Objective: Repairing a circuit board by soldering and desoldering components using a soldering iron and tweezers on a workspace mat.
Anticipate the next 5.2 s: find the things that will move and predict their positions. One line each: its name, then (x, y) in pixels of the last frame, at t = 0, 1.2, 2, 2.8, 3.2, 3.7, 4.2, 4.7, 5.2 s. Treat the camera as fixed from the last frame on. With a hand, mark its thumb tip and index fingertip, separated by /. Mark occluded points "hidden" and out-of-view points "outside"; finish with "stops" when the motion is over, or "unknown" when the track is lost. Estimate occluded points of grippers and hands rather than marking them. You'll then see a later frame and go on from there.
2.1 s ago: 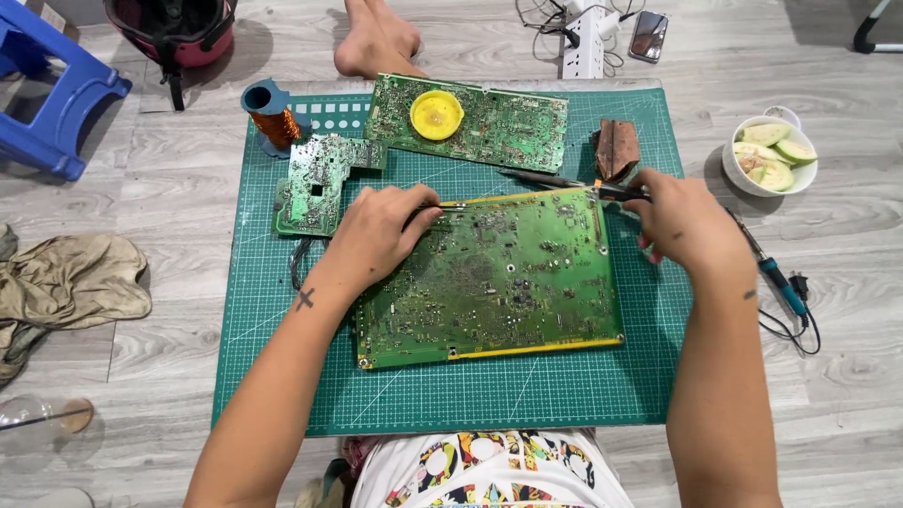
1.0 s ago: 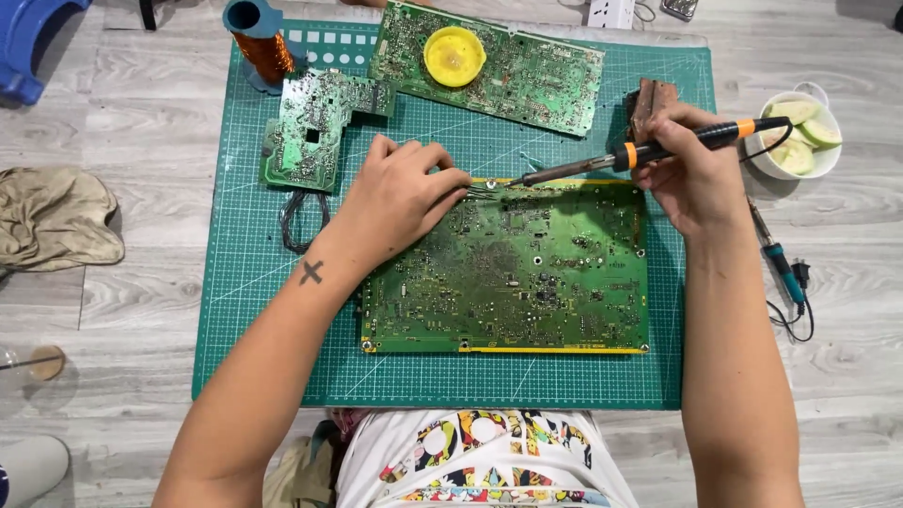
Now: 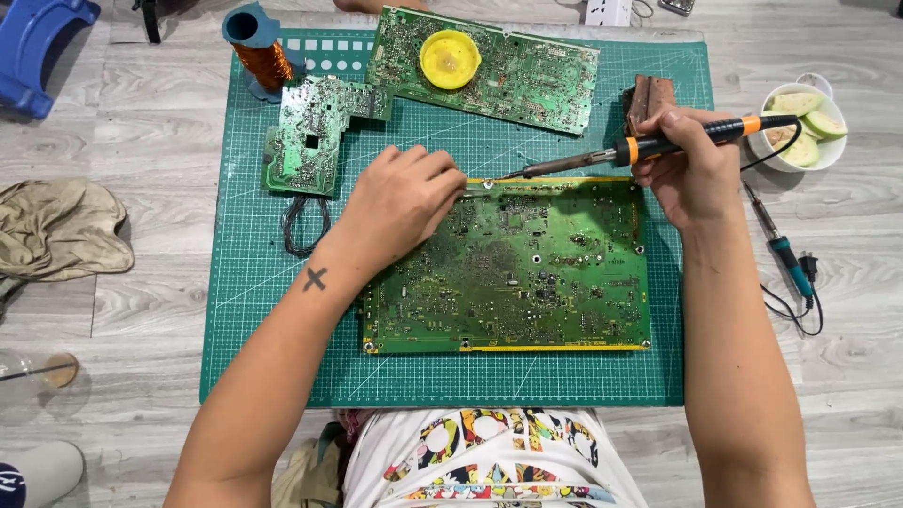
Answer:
large green circuit board with yellow edges: (505, 265) (522, 251) (464, 272) (433, 237) (464, 241) (471, 231) (458, 205) stops
black and orange soldering iron: (649, 147) (690, 189) (624, 342) (754, 178) (719, 175) (736, 148) (717, 155) (709, 155) (708, 192)
metal tweezers: (466, 195) (348, 256) (359, 245) (313, 166) (431, 130) hidden hidden hidden (518, 270)
left hand: (456, 185)/(457, 179) (363, 276)/(338, 249) (367, 263)/(354, 284) (320, 231)/(311, 215) (382, 159)/(412, 162) (525, 316)/(481, 284) (476, 296)/(439, 272) (510, 243)/(501, 229) (509, 260)/(493, 260)
right hand: (670, 118)/(653, 126) (726, 160)/(692, 170) (658, 333)/(615, 339) (833, 147)/(767, 156) (792, 142)/(732, 158) (807, 129)/(745, 136) (805, 134)/(730, 137) (747, 162)/(717, 141) (740, 166)/(726, 180)

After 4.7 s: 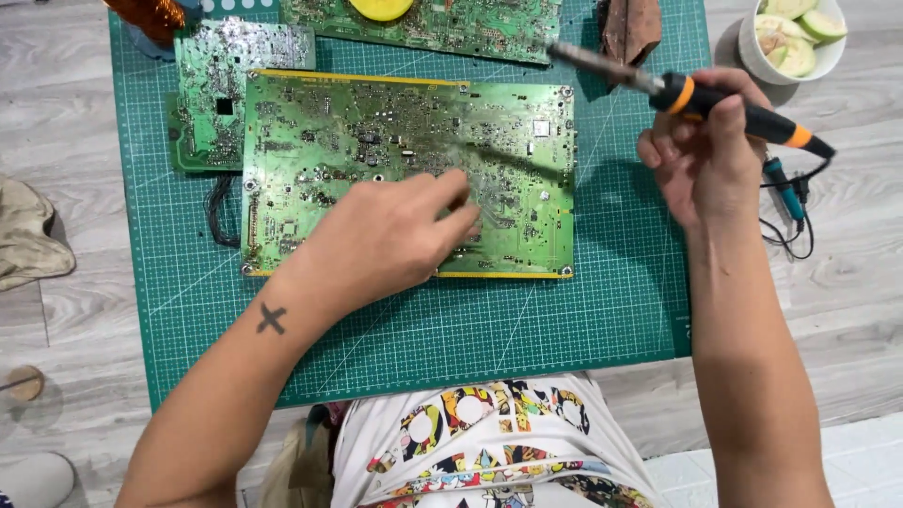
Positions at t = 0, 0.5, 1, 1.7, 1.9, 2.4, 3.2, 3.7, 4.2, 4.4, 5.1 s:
black and orange soldering iron: (694, 99) (689, 143) (686, 147) (682, 148) (680, 147) (677, 147) (671, 148) (643, 96) (609, 98) stops
metal tweezers: hidden (480, 250) (482, 256) (484, 257) (492, 257) stops
left hand: (467, 221)/(455, 206) (470, 239)/(451, 241) (470, 249)/(458, 245) (474, 246)/(462, 241) (480, 249)/(465, 245) (482, 257)/(478, 248) (483, 253)/(481, 243) (483, 252)/(477, 246) stops
right hand: (739, 105)/(704, 79) (731, 108)/(715, 127) (722, 113)/(707, 130) (715, 117)/(697, 129) (712, 115)/(695, 127) (707, 117)/(693, 127) (701, 119)/(686, 134) (710, 74)/(657, 75) (671, 116)/(631, 109) (646, 166)/(625, 139) (518, 255)/(515, 249)

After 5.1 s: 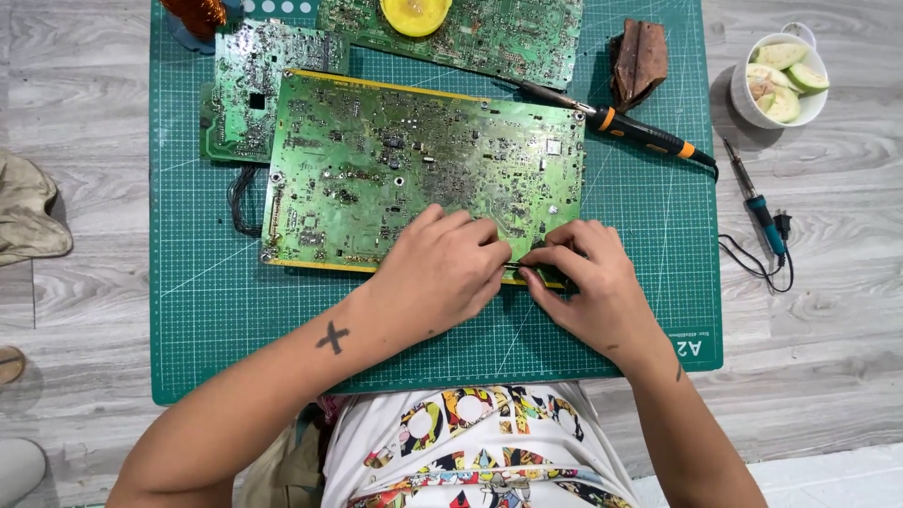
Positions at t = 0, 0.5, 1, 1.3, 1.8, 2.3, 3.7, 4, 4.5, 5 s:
metal tweezers: (511, 265) (513, 265) hidden hidden hidden (521, 265) hidden (503, 252) (492, 249) (480, 246)
left hand: (497, 261)/(489, 260) (499, 259)/(492, 255) (504, 262)/(500, 253) (503, 260)/(500, 252) (506, 254)/(503, 251) (498, 253)/(502, 246) (506, 260)/(504, 249) (492, 249)/(484, 239) (584, 352)/(635, 305) (313, 239)/(246, 169)
right hand: (528, 267)/(526, 261) (529, 263)/(529, 260) (525, 267)/(525, 258) (525, 264)/(524, 258) (524, 267)/(521, 258) (532, 267)/(528, 258) (526, 263)/(523, 259) (534, 255)/(532, 257) (591, 220)/(496, 186) (670, 231)/(665, 162)

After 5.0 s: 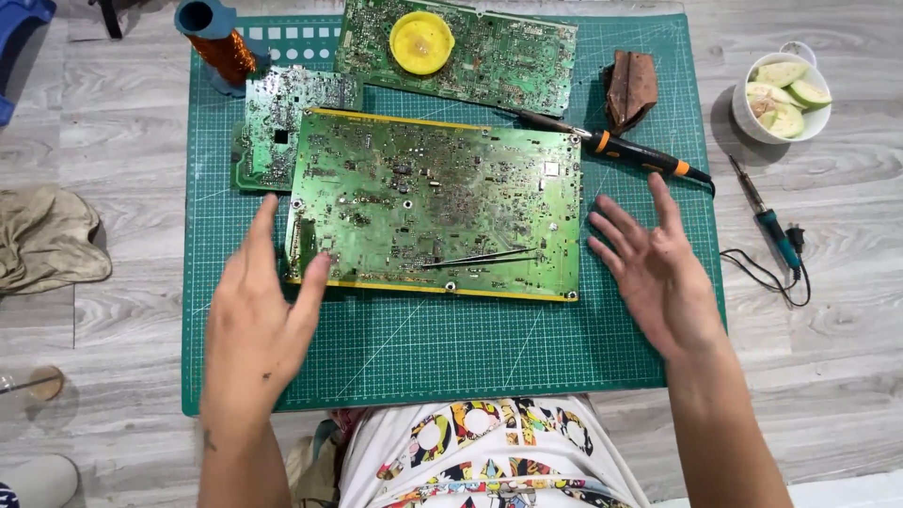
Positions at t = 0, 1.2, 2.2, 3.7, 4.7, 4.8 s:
black and orange soldering iron: (615, 147) (619, 134) (641, 87) (591, 158) stops
metal tweezers: (480, 260) (502, 243) (417, 178) (412, 183) stops
left hand: (323, 258)/(264, 199) (468, 245)/(475, 239) (411, 177)/(396, 171) (389, 182)/(399, 169) stops
right hand: (655, 236)/(649, 173) (653, 158)/(654, 133) (708, 55)/(724, 39) (610, 136)/(604, 140) (624, 135)/(613, 139) (625, 135)/(611, 141)

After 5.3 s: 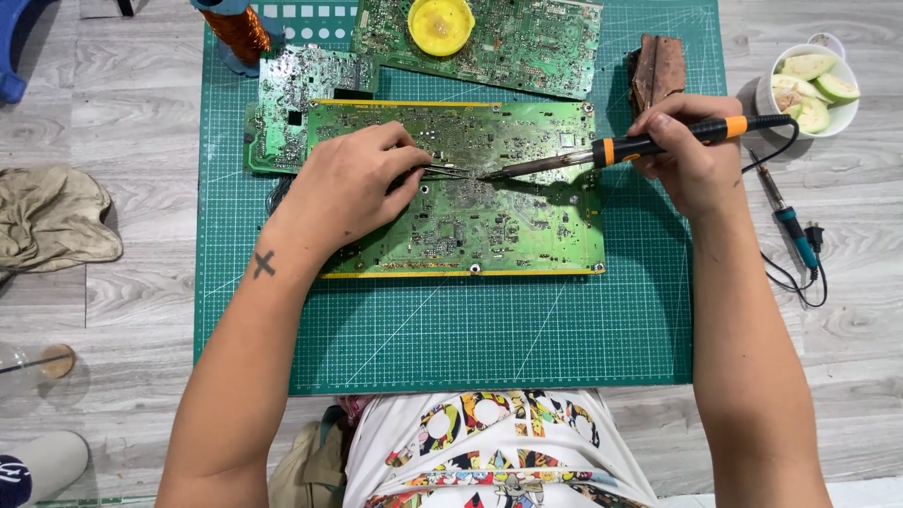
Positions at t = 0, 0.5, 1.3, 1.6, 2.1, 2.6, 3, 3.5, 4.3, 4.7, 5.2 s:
metal tweezers: (435, 171) (435, 173) (436, 175) (434, 175) (432, 174) (431, 172) (424, 166) (421, 163) (423, 166) (414, 157) (412, 155)
left hand: (410, 170)/(420, 160) (414, 172)/(420, 164) (414, 174)/(423, 167) (411, 171)/(420, 164) (409, 172)/(419, 165) (409, 168)/(419, 164) (406, 164)/(413, 153) (399, 160)/(409, 150) (401, 160)/(407, 154) (393, 154)/(402, 145) (390, 156)/(400, 147)

